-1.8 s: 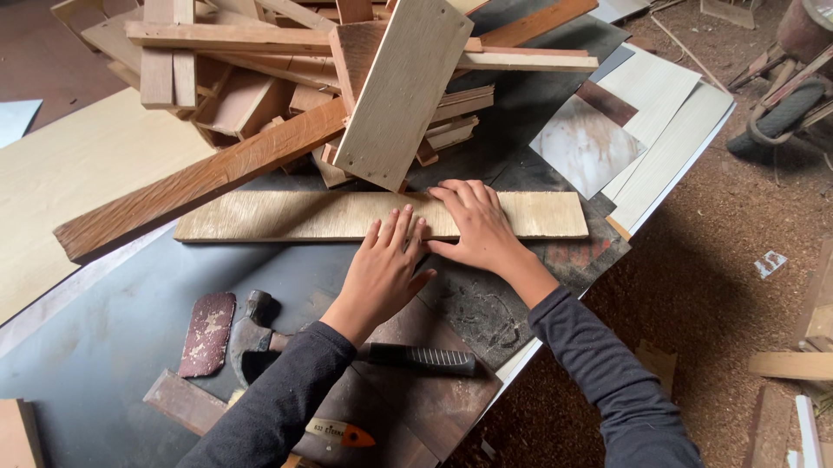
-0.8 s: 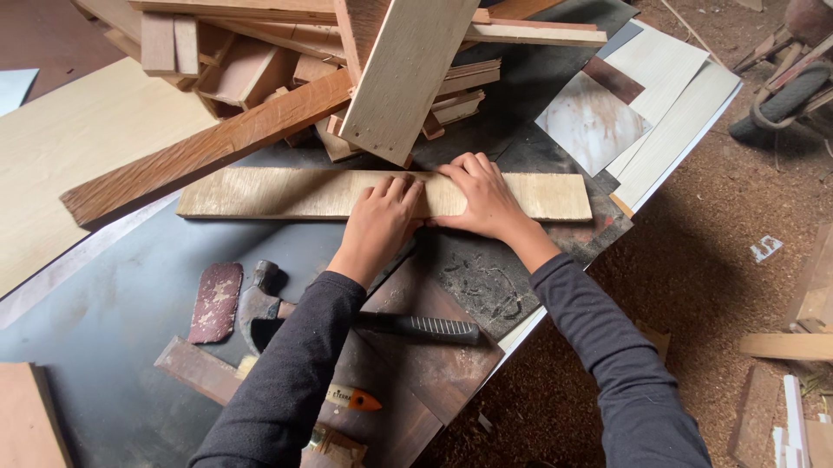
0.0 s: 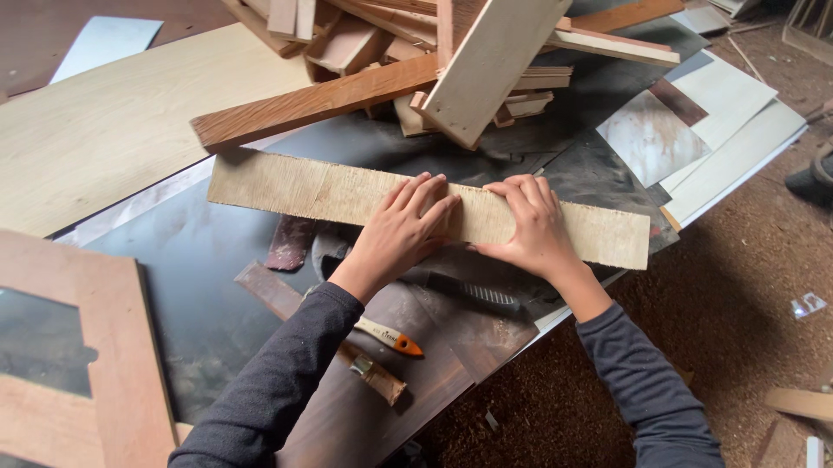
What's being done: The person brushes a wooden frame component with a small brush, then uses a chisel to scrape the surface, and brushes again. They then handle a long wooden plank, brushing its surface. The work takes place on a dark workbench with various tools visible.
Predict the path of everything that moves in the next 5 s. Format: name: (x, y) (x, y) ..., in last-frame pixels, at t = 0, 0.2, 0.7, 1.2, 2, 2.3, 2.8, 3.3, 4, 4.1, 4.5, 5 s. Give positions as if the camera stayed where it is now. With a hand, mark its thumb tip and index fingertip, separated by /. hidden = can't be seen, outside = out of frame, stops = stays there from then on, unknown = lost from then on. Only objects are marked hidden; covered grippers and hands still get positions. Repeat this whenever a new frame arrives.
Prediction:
long pale plywood plank: (427, 208) (411, 228) (363, 313) (284, 398) outside outside outside outside outside outside outside (109, 463)
reddish frame of crossed wooden slats: (46, 416) (46, 416) (46, 416) (46, 416) (46, 416) (46, 416) (46, 416) outside outside outside outside outside
left hand: (446, 243)/(453, 193) (432, 266)/(440, 211) (400, 343)/(396, 282) (335, 412)/(321, 358) outside outside outside outside outside outside outside/(166, 434) outside/(157, 402)
right hand: (475, 245)/(491, 187) (470, 265)/(480, 207) (430, 341)/(435, 278) (371, 410)/(369, 343) outside/(241, 467) outside outside outside (191, 435)/(86, 447) (182, 416)/(79, 417) (152, 359)/(66, 339) (160, 353)/(72, 331)

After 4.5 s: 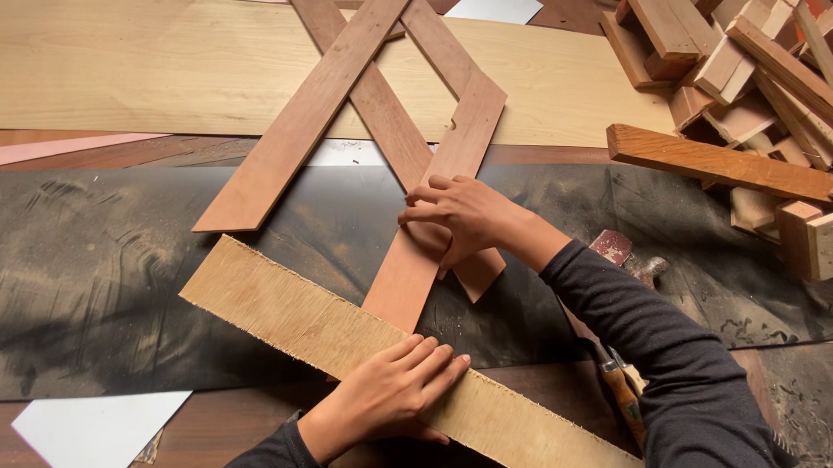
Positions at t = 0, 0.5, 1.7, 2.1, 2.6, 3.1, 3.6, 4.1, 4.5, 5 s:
long pale plywood plank: (411, 377) (416, 352) (406, 326) (407, 328) (389, 348) (383, 356) (384, 358) (377, 364) stops
reddish frame of crossed wooden slats: (377, 104) (383, 99) (399, 83) (407, 84) (407, 84) (407, 84) (407, 84) (407, 84) (414, 92) (412, 91)
left hand: (450, 442)/(461, 353) (457, 409)/(463, 321) (451, 381)/(458, 294) (449, 381)/(453, 296) (437, 405)/(430, 317) (427, 410)/(412, 329) (427, 409)/(412, 331) (425, 327)/(409, 292) (409, 310)/(408, 295) (409, 307)/(404, 299)
right hand: (444, 278)/(402, 223) (447, 276)/(404, 218) (443, 246)/(407, 185) (444, 244)/(420, 177) (478, 392)/(472, 309) (464, 417)/(476, 340) (458, 413)/(471, 341) (483, 277)/(484, 235) (476, 266)/(478, 234) (470, 245)/(479, 231)

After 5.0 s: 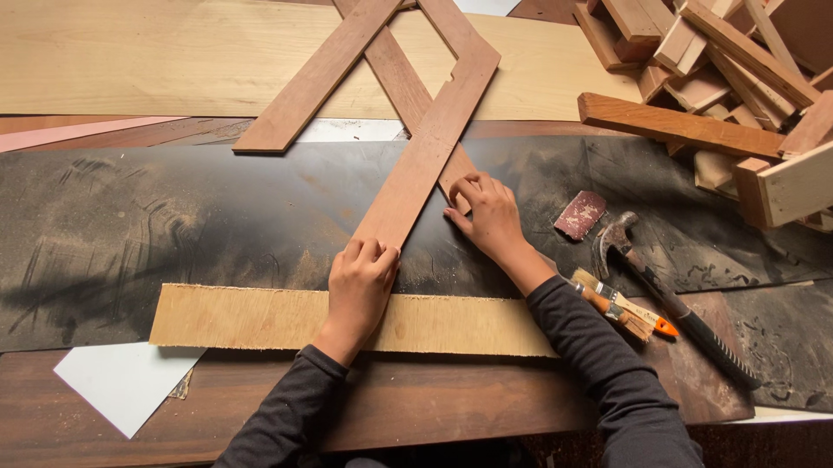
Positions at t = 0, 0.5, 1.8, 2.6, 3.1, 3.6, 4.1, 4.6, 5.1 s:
reddish frame of crossed wooden slats: (396, 75) (385, 70) (307, 83) (289, 81) (284, 78) (287, 83) (285, 86) stops
left hand: (396, 262)/(391, 255) (384, 264)/(381, 257) (178, 245)/(188, 237) (135, 201)/(142, 196) (124, 188)/(130, 187) (144, 195)/(140, 188) (149, 193)/(133, 186) (162, 200)/(121, 186) (239, 239)/(210, 208)
right hand: (450, 210)/(457, 197) (443, 211)/(445, 194) (290, 241)/(281, 214) (235, 226)/(225, 200) (219, 211)/(207, 193) (222, 211)/(208, 195) (221, 212)/(207, 196) (219, 219)/(202, 194) (269, 278)/(247, 231)

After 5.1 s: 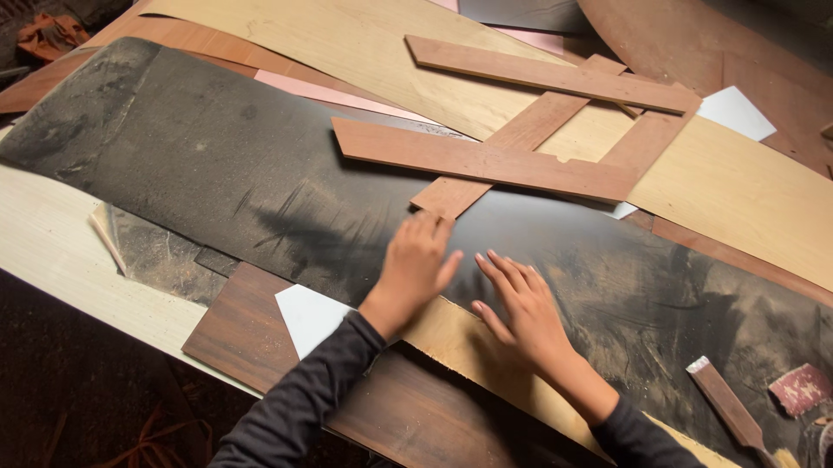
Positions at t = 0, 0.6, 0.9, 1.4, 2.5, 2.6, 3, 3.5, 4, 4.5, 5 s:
long pale plywood plank: (523, 385) (556, 406) (552, 401) (548, 385) (545, 352) (546, 353) (545, 351) (546, 353) (552, 355) (559, 358) (580, 368)
wide chisel with wooden handle: (755, 443) (755, 443) (755, 443) (755, 443) (755, 443) (755, 443) (785, 459) outside outside stops
left hand: (458, 255)/(449, 217) (542, 383)/(542, 334) (566, 409)/(569, 358) (594, 445)/(588, 365) (581, 404)/(580, 333) (581, 405)/(579, 333) (577, 401)/(576, 330) (574, 400)/(570, 329) (575, 400)/(574, 329) (575, 401)/(574, 328) (586, 405)/(590, 339)
right hand: (476, 306)/(481, 256) (545, 401)/(560, 346) (568, 423)/(585, 370) (604, 456)/(645, 404) (788, 463)/(791, 437) (792, 464)/(790, 440) outside/(792, 455) outside outside outside outside

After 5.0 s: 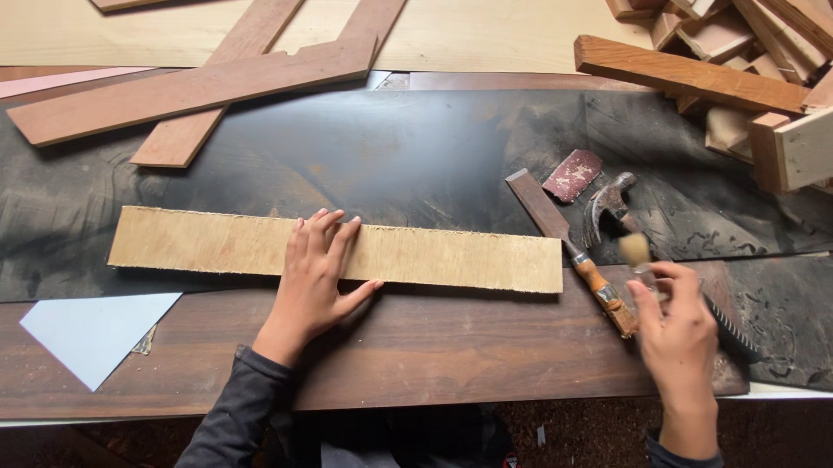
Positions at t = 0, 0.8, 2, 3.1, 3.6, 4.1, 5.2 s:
small brush with orange-tipped handle: (651, 289) (564, 276) (559, 251) (572, 255) (599, 238) (565, 232) (531, 250)
left hand: (378, 281)/(353, 220) (461, 337)/(467, 277) (507, 358)/(499, 285) (530, 363)/(517, 290) (527, 364)/(516, 290) (528, 365)/(518, 290) (504, 370)/(465, 292)
right hand: (634, 281)/(655, 268) (548, 281)/(541, 265) (548, 259)/(548, 250) (547, 260)/(548, 254) (566, 245)/(569, 236) (543, 237)/(542, 229) (502, 255)/(503, 245)

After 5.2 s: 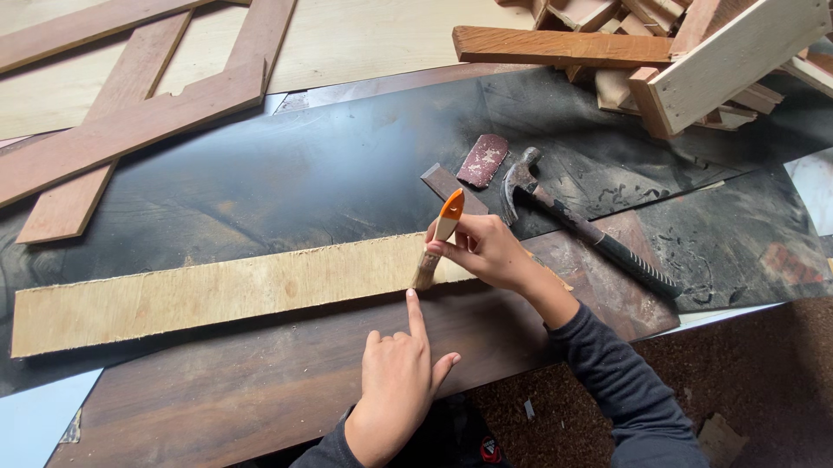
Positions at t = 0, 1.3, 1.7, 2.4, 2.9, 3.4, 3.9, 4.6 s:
small brush with orange-tipped handle: (439, 239) (439, 207) (415, 231) (403, 217) (391, 239) (391, 217) (373, 218) (345, 230)
left hand: (458, 358)/(406, 292) (455, 356)/(399, 292) (452, 360)/(395, 299) (440, 352)/(378, 294) (430, 353)/(367, 298) (417, 349)/(353, 299) (417, 348)/(350, 302) (400, 345)/(332, 300)
right hand: (430, 248)/(430, 239) (423, 212)/(425, 205) (405, 239)/(407, 229) (392, 220)/(395, 209) (378, 252)/(381, 244) (374, 228)/(378, 218) (358, 226)/(363, 218) (334, 237)/(340, 229)

